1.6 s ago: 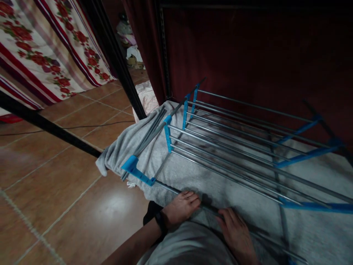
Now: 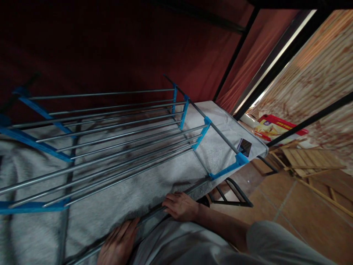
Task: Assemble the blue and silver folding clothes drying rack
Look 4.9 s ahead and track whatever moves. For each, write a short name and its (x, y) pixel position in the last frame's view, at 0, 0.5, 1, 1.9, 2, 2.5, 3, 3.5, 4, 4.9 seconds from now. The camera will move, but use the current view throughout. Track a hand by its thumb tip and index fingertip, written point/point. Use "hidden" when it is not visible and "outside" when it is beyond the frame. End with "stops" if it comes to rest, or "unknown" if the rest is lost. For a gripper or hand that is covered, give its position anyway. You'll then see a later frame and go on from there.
blue and silver drying rack: (138, 142) (138, 142) (137, 143) (137, 144) (137, 145) (136, 152) (134, 154) (137, 150) stops
silver metal rod: (150, 214) (153, 213) (160, 209) (156, 207) (146, 212) (120, 261) (133, 243) (137, 238) (124, 247) outside
left hand: (129, 235)/(139, 224) (132, 237)/(141, 226) (135, 233)/(145, 222) (141, 226)/(147, 218) (143, 224)/(148, 219) (158, 221)/(154, 219) outside outside stops
right hand: (164, 213)/(164, 209) (166, 212)/(164, 206) (217, 185)/(216, 183) (215, 181)/(212, 181) unknown

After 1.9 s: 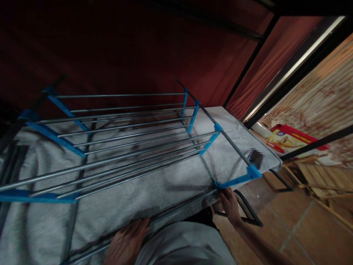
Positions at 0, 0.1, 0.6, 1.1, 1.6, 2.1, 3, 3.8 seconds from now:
blue and silver drying rack: (146, 146) (146, 147) (145, 154) (143, 155) (146, 152) (145, 152) (145, 152) (142, 153)
silver metal rod: (161, 215) (156, 217) (166, 219) (165, 214) (167, 213) (163, 215) (156, 226) (159, 230)
left hand: (143, 230)/(150, 222) (145, 229)/(151, 223) (160, 228)/(156, 225) outside outside outside outside outside/(69, 264)

